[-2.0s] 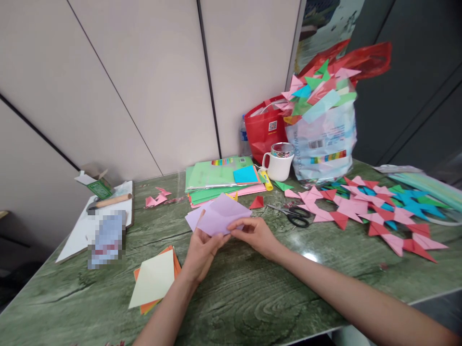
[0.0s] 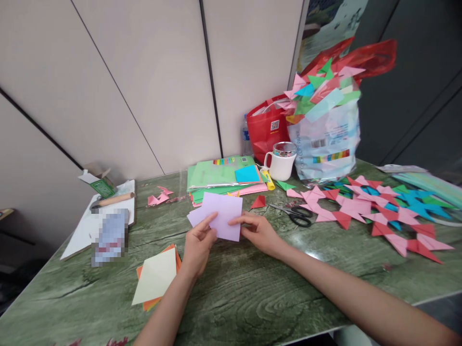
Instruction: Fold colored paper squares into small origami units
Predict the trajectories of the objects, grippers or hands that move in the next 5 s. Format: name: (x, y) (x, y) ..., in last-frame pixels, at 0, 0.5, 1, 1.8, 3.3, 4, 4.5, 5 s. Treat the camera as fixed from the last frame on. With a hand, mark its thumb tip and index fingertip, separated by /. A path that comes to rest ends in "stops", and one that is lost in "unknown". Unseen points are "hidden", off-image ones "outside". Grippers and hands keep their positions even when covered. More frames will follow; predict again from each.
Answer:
left hand: (221, 229)/(217, 214) (226, 234)/(224, 218) (234, 238)/(229, 218) (234, 238)/(231, 224) (232, 238)/(232, 228) (229, 237)/(227, 224) (224, 238)/(226, 225) (217, 226)/(213, 210)
right hand: (238, 229)/(228, 226) (232, 234)/(236, 229) (234, 232)/(243, 225) (234, 230)/(233, 223) (234, 231)/(232, 223) (239, 224)/(235, 214) (241, 216)/(237, 213) (240, 223)/(234, 216)

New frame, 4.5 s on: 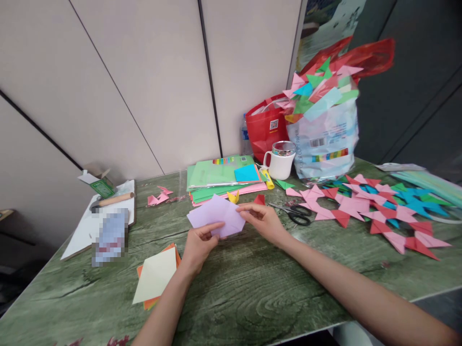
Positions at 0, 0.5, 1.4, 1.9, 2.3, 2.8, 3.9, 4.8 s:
left hand: (224, 237)/(226, 224) (217, 225)/(212, 209) (223, 231)/(219, 212) (233, 239)/(224, 214) (232, 236)/(225, 214) (232, 237)/(225, 215) (231, 236)/(226, 216) (231, 236)/(229, 223)
right hand: (241, 215)/(237, 212) (240, 222)/(234, 215) (231, 240)/(231, 236) (233, 229)/(238, 228) (233, 230)/(235, 229) (234, 229)/(234, 226) stops

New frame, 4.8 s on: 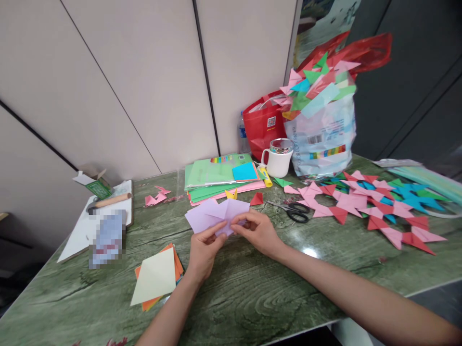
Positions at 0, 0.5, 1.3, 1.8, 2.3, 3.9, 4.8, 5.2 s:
purple origami paper: (229, 214) (229, 214) (229, 213) (229, 214) (227, 216) (220, 216) (228, 225) (222, 229)
right hand: (232, 226)/(232, 226) (233, 226)/(231, 223) (233, 225)/(232, 223) (231, 228)/(231, 225) (235, 227)/(235, 213) (215, 257)/(211, 259) (235, 222)/(233, 216) (233, 225)/(230, 221)

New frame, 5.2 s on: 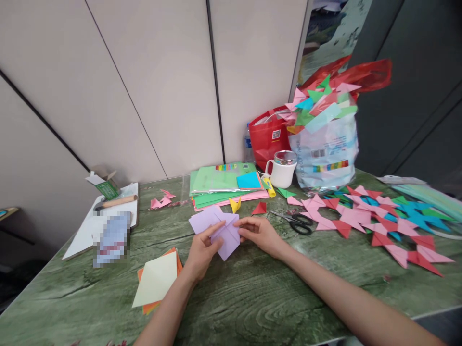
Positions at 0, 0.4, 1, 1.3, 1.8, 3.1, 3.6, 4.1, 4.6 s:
purple origami paper: (226, 235) (224, 234) (225, 235) (225, 229) stops
left hand: (226, 238)/(226, 223) (219, 232)/(219, 221) (222, 234)/(223, 224) (219, 229)/(222, 222) (230, 240)/(223, 218) stops
right hand: (237, 231)/(234, 227) (238, 241)/(230, 235) (233, 248)/(233, 243) (234, 240)/(234, 236) (235, 239)/(236, 234) (234, 239)/(237, 235) (234, 238)/(236, 235) (235, 238)/(231, 232) (232, 239)/(238, 236)

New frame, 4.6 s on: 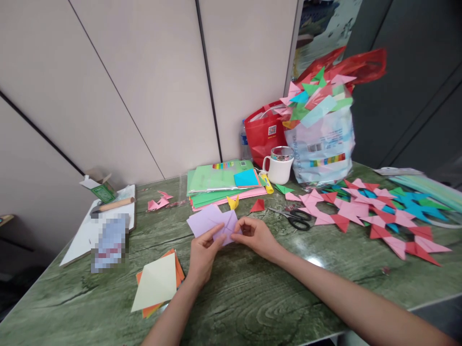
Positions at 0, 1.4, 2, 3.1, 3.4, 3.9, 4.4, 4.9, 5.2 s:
purple origami paper: (224, 227) (225, 227) (224, 227) (222, 223) (223, 223) (228, 225) (234, 220) (243, 221) (243, 222)
left hand: (226, 236)/(223, 225) (228, 239)/(226, 229) (228, 238)/(224, 227) (226, 238)/(222, 222) (225, 237)/(221, 222) (229, 240)/(227, 227) (223, 238)/(212, 213) (213, 238)/(207, 215) (213, 235)/(210, 219)
right hand: (230, 238)/(236, 235) (232, 238)/(233, 231) (231, 240)/(234, 231) (237, 233)/(236, 229) (237, 232)/(237, 230) (237, 233)/(237, 228) (245, 220)/(240, 217) (256, 223)/(248, 220) (255, 221)/(247, 219)

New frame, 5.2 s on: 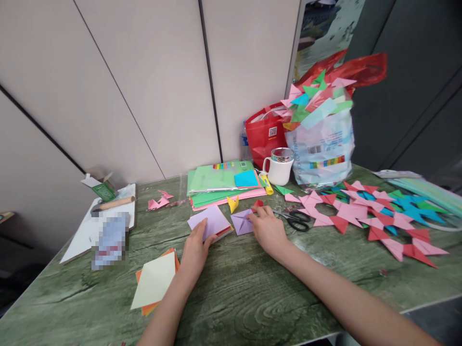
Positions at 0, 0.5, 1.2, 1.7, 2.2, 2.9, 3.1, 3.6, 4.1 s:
pink paper square: (222, 233) (222, 233) (217, 230) (218, 222) (236, 216) (235, 220) (232, 217) (218, 221) (219, 224)
flat purple paper square: (209, 222) (209, 222) (207, 217) (202, 216) (205, 217) (206, 218) (200, 218) stops
left hand: (213, 235)/(209, 219) (213, 237)/(209, 220) (200, 234)/(210, 213) (200, 234)/(212, 221) (201, 238)/(217, 227) (215, 236)/(220, 234) (222, 238)/(222, 237) (229, 242)/(190, 208) (220, 234)/(200, 209)
right hand: (255, 222)/(247, 220) (240, 233)/(227, 231) (244, 239)/(224, 234) (241, 232)/(226, 229) (257, 207)/(255, 203) (254, 210)/(251, 207) (255, 208)/(253, 207) (241, 229)/(237, 229) (237, 231)/(236, 230)

